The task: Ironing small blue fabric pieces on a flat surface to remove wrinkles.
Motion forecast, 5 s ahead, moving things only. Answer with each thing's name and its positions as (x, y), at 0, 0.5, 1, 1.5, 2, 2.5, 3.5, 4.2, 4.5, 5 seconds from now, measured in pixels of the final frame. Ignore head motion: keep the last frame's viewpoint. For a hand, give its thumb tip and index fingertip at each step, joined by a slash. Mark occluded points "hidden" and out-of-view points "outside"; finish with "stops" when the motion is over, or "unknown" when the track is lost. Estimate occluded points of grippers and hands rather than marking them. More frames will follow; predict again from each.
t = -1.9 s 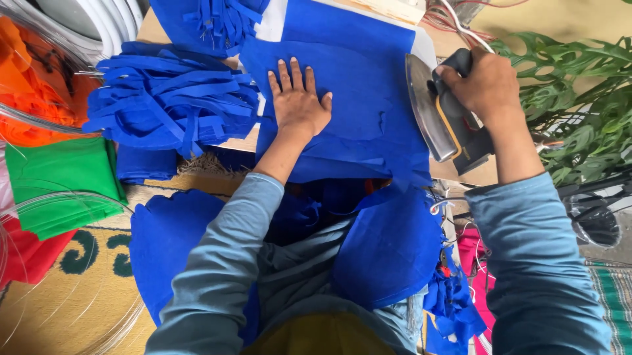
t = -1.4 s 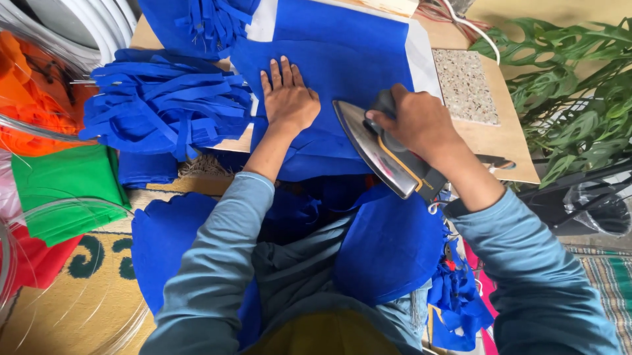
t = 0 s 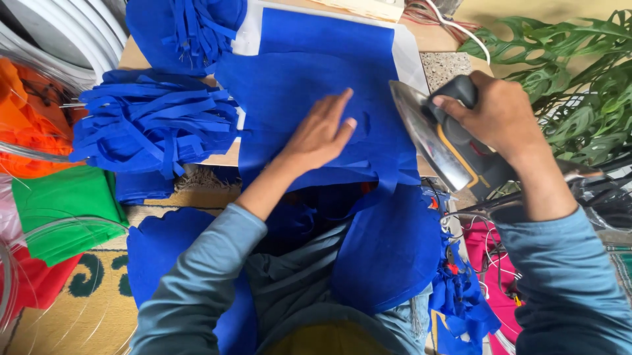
gray clothes iron: (449, 138) (363, 153) (388, 148) (410, 152) (446, 174) (487, 101) (505, 80) (505, 80) (505, 80) (480, 80)
blue petal-shaped fabric piece: (301, 101) (301, 101) (301, 101) (301, 101) (301, 101) (301, 101) (311, 86) (354, 55) (317, 94) (308, 94)
left hand: (351, 122)/(348, 90) (289, 94)/(281, 75) (303, 117)/(295, 97) (307, 118)/(295, 97) (306, 120)/(295, 99) (317, 146)/(316, 110) (311, 98)/(309, 98) outside (267, 43)/(270, 28) (339, 85)/(336, 56)
right hand: (440, 102)/(465, 96) (345, 115)/(366, 102) (378, 112)/(406, 105) (399, 116)/(428, 109) (428, 135)/(459, 129) (481, 64)/(507, 63) (364, 119)/(365, 93) (464, 18)/(465, 9) (389, 74)/(391, 71) (456, 43)/(479, 18)

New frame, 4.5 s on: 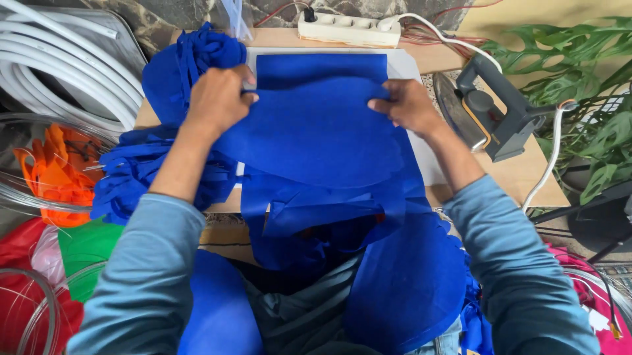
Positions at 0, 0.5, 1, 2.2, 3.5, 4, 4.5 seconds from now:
gray clothes iron: (484, 108) (468, 105) (479, 109) (356, 153) (386, 120) (320, 136) (371, 120)
left hand: (248, 96)/(250, 82) (326, 123)/(321, 94) (360, 155)/(361, 128) (287, 145)/(263, 123) stops
right hand: (373, 107)/(375, 104) (447, 64)/(467, 37) (478, 78)/(494, 70) (355, 113)/(383, 105) (388, 80)/(419, 72) (324, 98)/(348, 91) (370, 83)/(396, 78)

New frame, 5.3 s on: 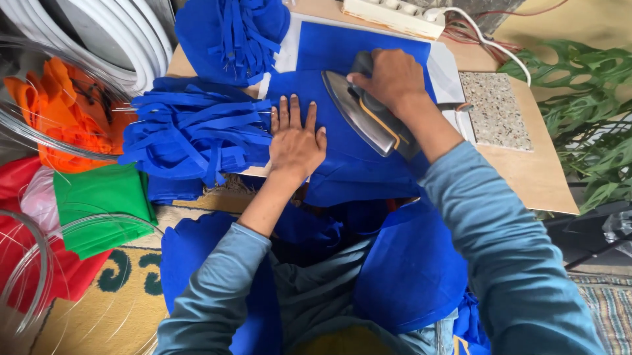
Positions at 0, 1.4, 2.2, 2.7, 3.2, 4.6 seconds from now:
gray clothes iron: (370, 113) (392, 157) (447, 125) (423, 122) (466, 140) (541, 118)
blue petal-shaped fabric piece: (331, 118) (331, 118) (331, 118) (331, 118) (331, 118) (460, 69)
left hand: (322, 129)/(310, 103) (320, 110)/(296, 96) (359, 122)/(340, 94) (360, 126)/(337, 98) (361, 125)/(338, 98) (433, 54)/(438, 52)
right hand: (354, 78)/(378, 70) (376, 137)/(390, 127) (437, 92)/(465, 87) (410, 90)/(434, 88) (453, 109)/(478, 110) (501, 97)/(525, 53)

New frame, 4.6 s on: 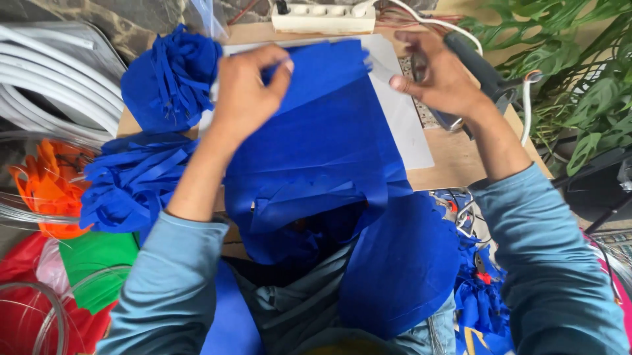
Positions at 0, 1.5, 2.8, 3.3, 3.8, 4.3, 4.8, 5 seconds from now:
gray clothes iron: (469, 84) (469, 84) (409, 102) (302, 137) (312, 153) (284, 147) (279, 156) (279, 172)
blue petal-shaped fabric piece: (311, 74) (251, 149) (257, 129) stops
left hand: (283, 67)/(289, 64) (130, 104)/(137, 111) (247, 128)/(249, 116) (246, 126)/(247, 113) (245, 123)/(245, 111) (236, 114)/(235, 104) stops
right hand: (390, 82)/(402, 35) (308, 68)/(305, 47) (399, 69)/(422, 54) (289, 105)/(303, 89) (305, 120)/(325, 105) (275, 117)/(295, 102) (273, 127)/(289, 112) (274, 144)/(291, 125)

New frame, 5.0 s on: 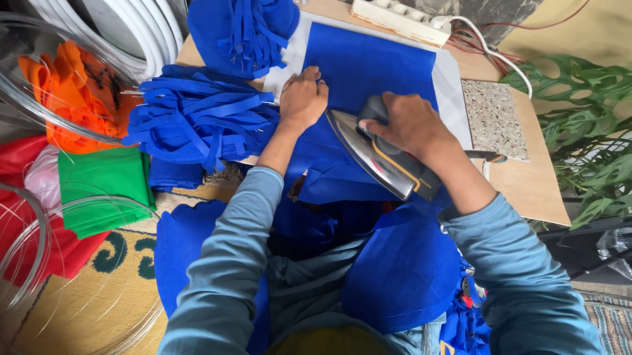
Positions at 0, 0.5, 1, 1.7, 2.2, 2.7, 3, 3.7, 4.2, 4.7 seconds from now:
gray clothes iron: (380, 156) (425, 150) (410, 117) (496, 139) (515, 130) (536, 129) (536, 129) (536, 129) hidden hidden
blue petal-shaped fabric piece: (351, 94) (351, 94) (351, 94) (351, 94) (351, 94) (351, 94) (351, 94) (352, 214) (277, 274) (254, 310)
left hand: (322, 80)/(317, 73) (339, 96)/(333, 76) (363, 113)/(347, 89) (363, 114)/(347, 89) (363, 112)/(347, 90) (354, 103)/(352, 82) (353, 155)/(363, 124) (315, 191)/(346, 185) (211, 256)/(259, 228) (165, 346)/(189, 318)
right hand: (367, 126)/(387, 112) (408, 120)/(434, 114) (400, 83)/(425, 81) (491, 106)/(516, 111) (514, 95)/(541, 99) (394, 179)/(392, 147) (382, 168)/(382, 155) (372, 315)/(370, 308) (329, 280)/(328, 238) (294, 290)/(290, 278)

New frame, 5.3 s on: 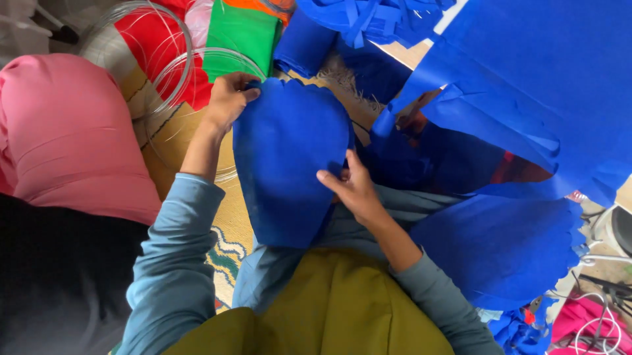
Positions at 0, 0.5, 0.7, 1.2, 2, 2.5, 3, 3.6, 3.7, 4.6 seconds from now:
blue petal-shaped fabric piece: (291, 158) (300, 167) stops
blue petal-shaped fabric piece: (499, 248) (499, 248) (499, 248) (499, 248) (499, 248) (499, 248) (514, 254) (532, 263) (526, 271) outside
left hand: (260, 94)/(259, 79) (267, 108)/(249, 80) (318, 157)/(316, 159) (345, 197)/(331, 158) (416, 236)/(424, 223) (434, 252)/(432, 229) (427, 243)/(430, 226) (466, 234)/(471, 267) (477, 231)/(471, 257) (625, 354)/(627, 349)
right hand: (317, 171)/(328, 150) (330, 199)/(355, 158) (337, 198)/(364, 160) (355, 199)/(365, 154) (460, 253)/(457, 246) (452, 280)/(453, 273) (459, 275)/(467, 277) (499, 308)/(505, 305) (485, 324)/(491, 320) (611, 354)/(559, 309)

